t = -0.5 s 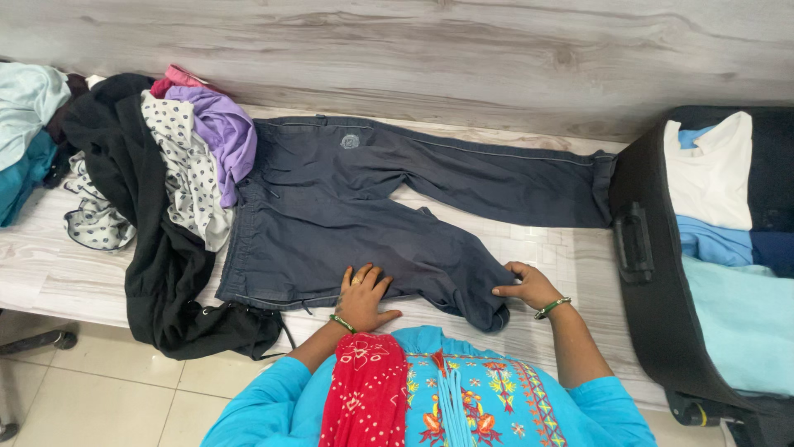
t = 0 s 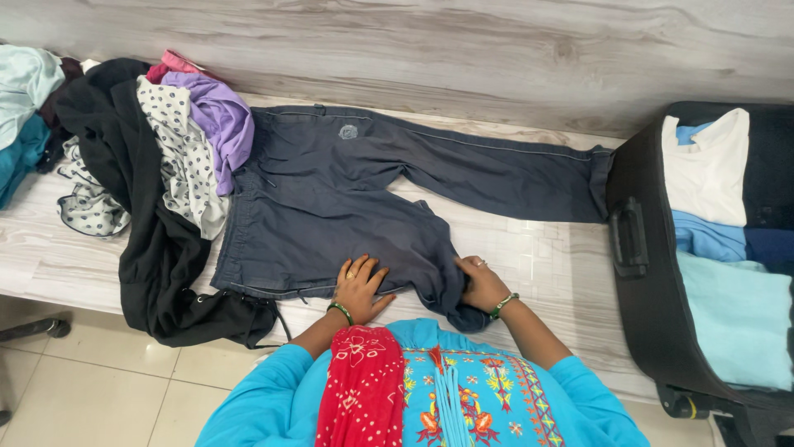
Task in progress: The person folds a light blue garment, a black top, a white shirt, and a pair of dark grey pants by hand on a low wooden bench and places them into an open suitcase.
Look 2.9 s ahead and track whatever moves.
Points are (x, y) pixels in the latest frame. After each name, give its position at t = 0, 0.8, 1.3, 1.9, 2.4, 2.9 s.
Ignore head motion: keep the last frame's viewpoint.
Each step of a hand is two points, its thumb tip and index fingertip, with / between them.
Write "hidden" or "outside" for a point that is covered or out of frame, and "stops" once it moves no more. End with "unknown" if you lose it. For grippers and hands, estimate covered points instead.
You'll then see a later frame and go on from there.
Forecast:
dark grey pants: (370, 206) (384, 205) (381, 206) (375, 197) (401, 168) (407, 167)
left hand: (392, 297)/(386, 269) (374, 290)/(380, 259) (285, 283)/(286, 250) (216, 206)/(214, 210) (256, 94)/(262, 92) (323, 135)/(301, 118)
right hand: (460, 297)/(452, 259) (574, 258)/(591, 251) (538, 313)/(544, 279) (617, 252)/(615, 247) (605, 164)/(607, 156) (516, 184)/(539, 166)

